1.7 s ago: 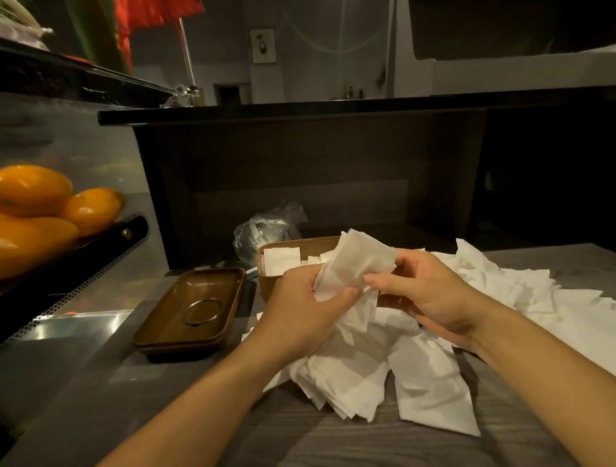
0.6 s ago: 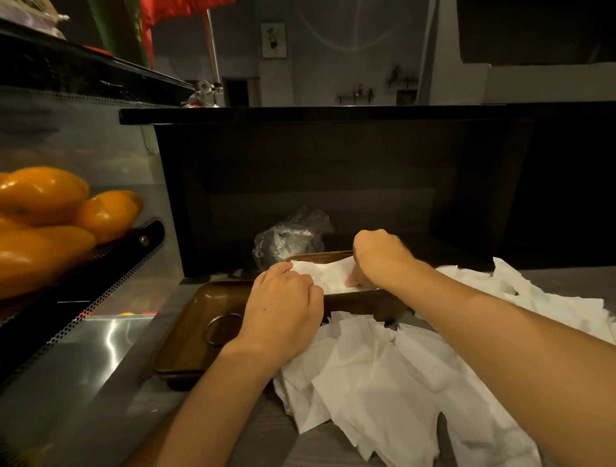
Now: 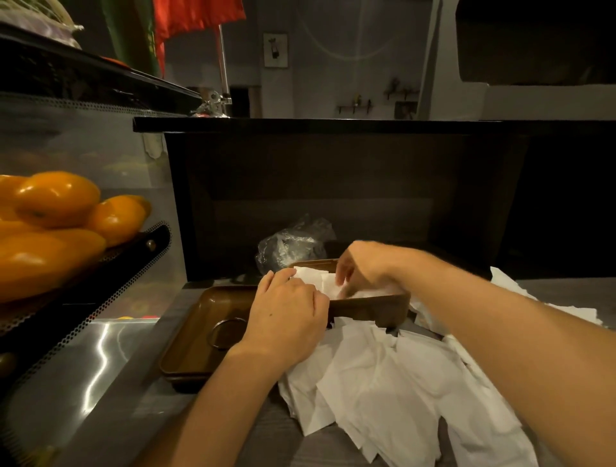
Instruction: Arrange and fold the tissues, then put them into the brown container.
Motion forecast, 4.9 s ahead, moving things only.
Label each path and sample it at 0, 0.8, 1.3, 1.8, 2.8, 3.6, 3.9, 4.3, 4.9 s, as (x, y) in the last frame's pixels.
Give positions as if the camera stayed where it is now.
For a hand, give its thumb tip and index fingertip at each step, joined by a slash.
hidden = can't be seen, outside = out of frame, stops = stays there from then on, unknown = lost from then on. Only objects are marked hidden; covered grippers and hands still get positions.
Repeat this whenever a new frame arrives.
stack of white tissues: hidden (382, 411) (379, 408) (373, 407) (402, 337) (371, 324) (369, 318) (380, 333) (367, 337)
left hand: (324, 289)/(323, 306) (365, 320)/(383, 325) (358, 324)/(381, 333) (359, 328)/(383, 340) (415, 331)/(419, 313) (351, 280)/(396, 290) (372, 315)/(381, 297) (371, 303)/(397, 301) (355, 293)/(394, 302)
right hand: (340, 289)/(334, 284) (390, 454)/(389, 413) (397, 442)/(399, 424) (390, 445)/(396, 435) (416, 286)/(407, 283) (371, 373)/(366, 348) (401, 326)/(398, 316) (384, 348)/(395, 320) (378, 367)/(374, 353)

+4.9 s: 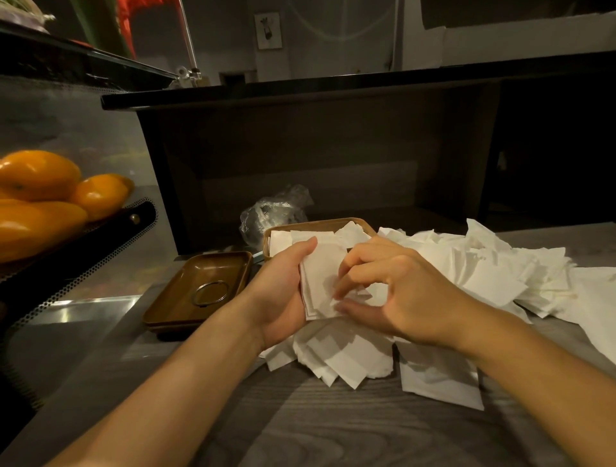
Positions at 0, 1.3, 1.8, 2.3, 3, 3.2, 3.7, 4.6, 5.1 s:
stack of white tissues: (323, 279) (345, 262) (280, 233) (280, 251) (284, 252) (282, 250) (278, 250) (331, 275) (281, 245)
left hand: (313, 241)/(350, 247) (335, 251)/(335, 244) (294, 231)/(309, 213) (294, 246)/(309, 237) (295, 248)/(312, 238) (292, 246)/(310, 238) (290, 244)/(306, 234) (351, 248)/(374, 258) (294, 243)/(295, 233)
right hand: (332, 304)/(330, 293) (353, 269)/(351, 275) (340, 276)/(340, 283) (343, 351)/(319, 327) (319, 353)/(317, 347) (295, 345)/(294, 334) (306, 317)/(297, 313) (341, 237)/(343, 224) (359, 341)/(335, 330)

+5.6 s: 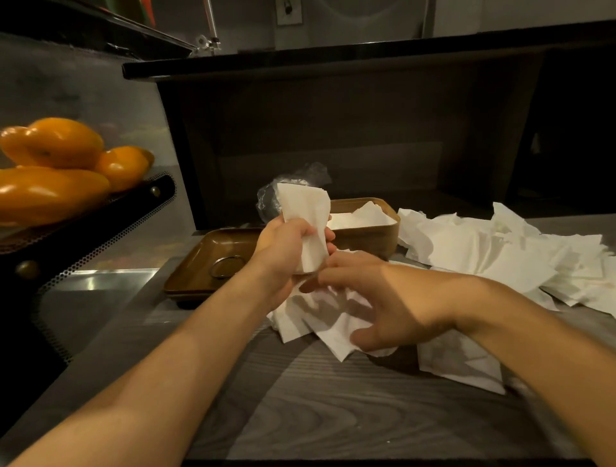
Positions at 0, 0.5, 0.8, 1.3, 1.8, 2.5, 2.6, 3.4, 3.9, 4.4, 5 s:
stack of white tissues: (307, 223) (308, 224) (309, 225) (311, 219) (354, 265) (355, 274) (352, 272) (363, 264) (372, 253) (374, 291) (376, 313)
left hand: (313, 223)/(312, 213) (311, 223)/(311, 214) (314, 223)/(315, 216) (314, 203)/(321, 203) (349, 219)/(370, 228) (337, 215)/(371, 224) (331, 211)/(363, 219) (355, 214)/(380, 216) (365, 248)/(369, 235) (377, 307)/(372, 251) (376, 337)/(375, 291)
right hand: (346, 336)/(300, 289) (343, 328)/(317, 315) (336, 321)/(310, 298) (352, 231)/(355, 215) (352, 233)/(363, 209) (333, 245)/(343, 215) (330, 247)/(344, 214) (365, 220)/(372, 216) (383, 261)/(376, 241) (384, 317)/(371, 284) (393, 331)/(381, 302)

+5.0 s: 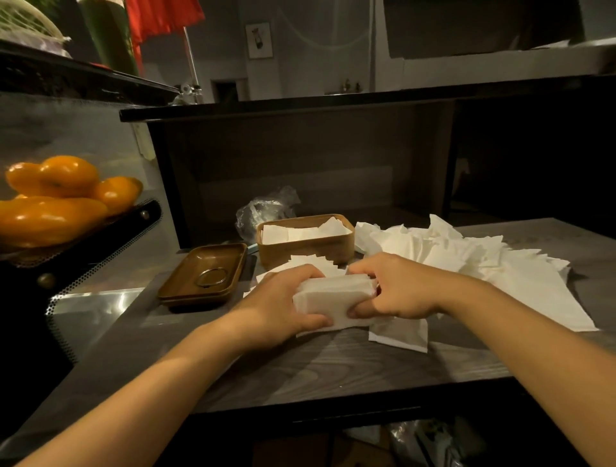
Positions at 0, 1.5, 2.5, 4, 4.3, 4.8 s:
stack of white tissues: (334, 300) (298, 207) (288, 241) hidden hidden hidden
stack of white tissues: hidden (292, 307) (292, 307) (298, 298) (298, 290) (317, 267)
left hand: (334, 318)/(333, 284) (256, 221)/(269, 207) (273, 246)/(279, 239) (294, 250)/(309, 261) (314, 239)/(320, 258) (315, 246)/(326, 240)
right hand: (347, 313)/(338, 293) (304, 208)/(304, 205) (288, 246)/(280, 239) (307, 279)/(298, 279) (308, 264)/(308, 267) (312, 234)/(307, 227)

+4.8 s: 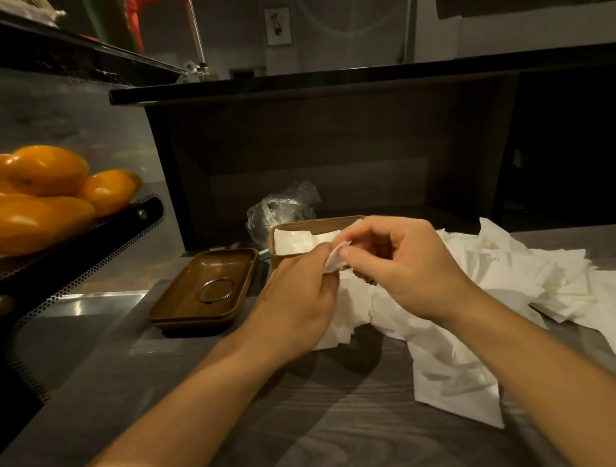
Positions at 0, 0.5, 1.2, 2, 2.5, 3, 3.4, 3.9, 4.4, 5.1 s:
stack of white tissues: (342, 284) (333, 272) (342, 271) (341, 300) (339, 303) (362, 271) (353, 273) (358, 273) (347, 291) (280, 263)
left hand: (341, 262)/(355, 254) (330, 234)/(338, 230) (309, 231)/(340, 232) (368, 267)/(371, 252) (352, 296)/(363, 266) (355, 325)/(377, 263) (355, 271)/(367, 248) (365, 275)/(373, 248) (373, 271)/(380, 252) (285, 240)/(305, 240)
right hand: (338, 248)/(332, 238) (339, 241)/(345, 244) (357, 225)/(349, 239) (354, 243)/(342, 245) (341, 253)/(340, 250) (377, 211)/(378, 211) (363, 227)/(360, 226) (369, 225)/(366, 226) (348, 234)/(346, 229) (340, 322)/(305, 302)

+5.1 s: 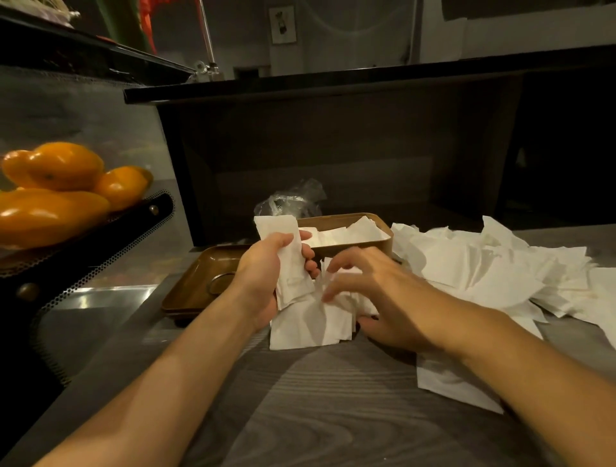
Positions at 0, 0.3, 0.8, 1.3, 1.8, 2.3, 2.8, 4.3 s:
stack of white tissues: (287, 258) (286, 256) (332, 296) (345, 296) (342, 276) (360, 315) (362, 292) (330, 232)
left hand: (292, 235)/(312, 235) (290, 232)/(309, 239) (320, 229)/(348, 245) (322, 215)/(375, 249) (333, 268)/(346, 258) (364, 329)/(370, 296) (355, 303)/(367, 293) (303, 237)/(310, 257)
right hand: (345, 314)/(312, 295) (331, 314)/(323, 311) (350, 262)/(341, 258) (347, 243)/(347, 239) (361, 274)/(356, 254) (366, 328)/(353, 305) (368, 268)/(362, 266) (332, 222)/(334, 223)

